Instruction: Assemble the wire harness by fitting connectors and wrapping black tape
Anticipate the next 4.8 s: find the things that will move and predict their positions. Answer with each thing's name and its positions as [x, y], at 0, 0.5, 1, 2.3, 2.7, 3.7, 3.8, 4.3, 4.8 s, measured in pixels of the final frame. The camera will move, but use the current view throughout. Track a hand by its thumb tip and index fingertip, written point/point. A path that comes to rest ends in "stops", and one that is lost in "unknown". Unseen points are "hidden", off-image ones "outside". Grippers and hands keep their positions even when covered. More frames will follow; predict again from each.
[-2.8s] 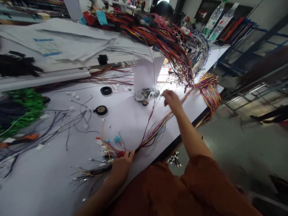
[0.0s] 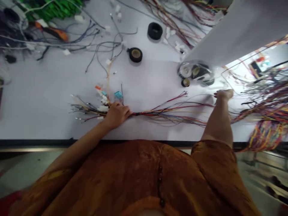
multicolored wire harness with connectors: [151, 113] [150, 113] [144, 112] [149, 110] [147, 107] [144, 105] [143, 105] [148, 109] [146, 108]
small metal snips: [217, 94] [171, 112] hidden [221, 90] [218, 93] [218, 93] [218, 93] hidden hidden
left hand: [131, 111]/[127, 113] [131, 110]/[127, 111] [131, 109]/[127, 110] [130, 113]/[131, 113] [132, 106]/[129, 105] [129, 100]/[126, 98] [129, 102]/[126, 100] [129, 102]/[128, 102] [127, 101]/[125, 101]
right hand: [225, 85]/[224, 85] [170, 113]/[170, 112] [146, 111]/[146, 112] [223, 94]/[221, 90] [142, 112]/[138, 109] [137, 107]/[133, 105] [135, 106]/[131, 105] [137, 113]/[134, 118] unknown

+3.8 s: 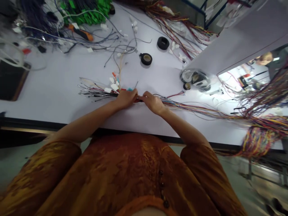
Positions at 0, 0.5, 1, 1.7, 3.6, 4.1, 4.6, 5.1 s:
multicolored wire harness with connectors: [151, 100] [154, 103] [152, 103] [151, 103] [147, 101] [143, 100] [152, 103] [157, 104]
small black tape piece: hidden hidden outside outside hidden hidden hidden [187, 110]
left hand: [138, 96]/[135, 94] [138, 96]/[136, 97] [136, 95]/[134, 96] [136, 95]/[133, 95] [135, 95]/[132, 94] [135, 95]/[132, 94] [134, 95]/[135, 92] [136, 103]/[138, 97]
right hand: [144, 99]/[140, 99] [146, 105]/[143, 110] outside outside/[207, 12] unknown

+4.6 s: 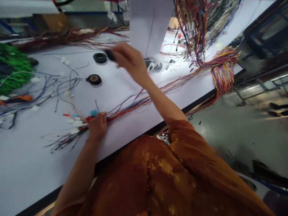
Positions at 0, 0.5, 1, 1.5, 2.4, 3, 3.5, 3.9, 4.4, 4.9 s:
multicolored wire harness with connectors: [126, 110] [131, 108] [129, 99] [132, 101] [127, 108] [126, 84] [112, 81] [120, 80] [126, 80] [126, 81]
red wire with white connector: hidden hidden hidden hidden [129, 112] [133, 133] [129, 130] [126, 128] [128, 128] [128, 128]
small black tape piece: hidden [153, 95] [153, 102] [144, 108] hidden hidden hidden hidden hidden hidden
left hand: [105, 116]/[105, 113] [112, 120]/[111, 114] [111, 112]/[110, 117] [121, 112]/[119, 107] [93, 98]/[96, 96] [105, 97]/[109, 94] [102, 105]/[101, 103] [114, 136]/[123, 133] [110, 95]/[111, 90] [108, 83]/[109, 81]

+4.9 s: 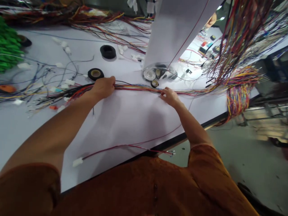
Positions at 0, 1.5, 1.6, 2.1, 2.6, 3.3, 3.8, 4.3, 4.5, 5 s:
multicolored wire harness with connectors: [133, 88] [137, 90] [137, 90] [139, 89] [138, 89] [140, 88] [140, 89] [139, 89] [140, 89] [144, 88]
left hand: [112, 86]/[113, 83] [129, 89]/[129, 88] [130, 92]/[130, 91] [129, 91]/[130, 89] [130, 89]/[131, 88] [131, 88]/[130, 90] [132, 93]/[132, 90] [129, 89]/[129, 89] stops
right hand: [162, 95]/[162, 95] [148, 93]/[148, 95] [150, 95]/[148, 96] [150, 94]/[148, 94] [152, 92]/[150, 94] [150, 94]/[149, 95] [149, 97]/[147, 93] [146, 102]/[145, 100] [147, 101]/[146, 98] [165, 97]/[162, 94]

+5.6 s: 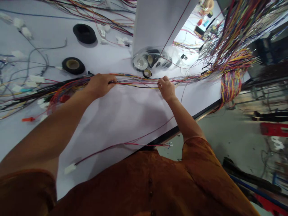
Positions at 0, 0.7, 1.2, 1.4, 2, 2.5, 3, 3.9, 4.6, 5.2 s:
multicolored wire harness with connectors: [135, 80] [112, 81] [85, 77] [79, 79] [74, 75] [74, 79] [74, 79] [74, 79] [74, 79] [95, 74]
black, yellow and red wire bunch: hidden [115, 92] [111, 101] [103, 100] [105, 88] [106, 107] [108, 101] [109, 93] [108, 94] [103, 113]
left hand: [115, 84]/[116, 83] [98, 82]/[98, 79] [86, 84]/[87, 76] [69, 95]/[75, 89] [53, 82]/[62, 79] [73, 93]/[73, 86] [80, 100]/[81, 95] [90, 100]/[98, 90] [94, 112]/[95, 108] [57, 80]/[48, 64]
right hand: [159, 83]/[157, 85] [118, 95]/[117, 94] [121, 109]/[120, 109] [112, 103]/[111, 104] [119, 102]/[114, 102] [120, 116]/[115, 110] [126, 108]/[125, 106] [121, 101]/[120, 103] [121, 101]/[119, 100] [121, 119]/[118, 119]

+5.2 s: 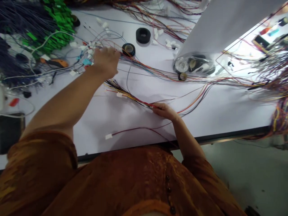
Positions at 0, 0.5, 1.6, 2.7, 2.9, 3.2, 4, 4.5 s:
multicolored wire harness with connectors: [146, 68] [146, 67] [147, 69] [151, 62] [148, 62] [154, 56] [156, 63] [156, 63]
black, yellow and red wire bunch: [140, 101] [138, 109] [142, 112] [141, 118] [141, 113] [142, 114] [133, 93] [132, 90]
left hand: [117, 68]/[116, 55] [102, 52]/[91, 48] [129, 107]/[129, 105] [131, 118]/[135, 117] [129, 114]/[131, 113] [128, 113]/[131, 112] [117, 86]/[119, 84] [115, 132]/[117, 132]
right hand: [152, 110]/[149, 110] [152, 118]/[148, 118] [204, 77]/[204, 77] [108, 32]/[110, 45] [122, 59]/[125, 63] [155, 58]/[155, 60] [186, 115]/[185, 112] [159, 111]/[157, 109]

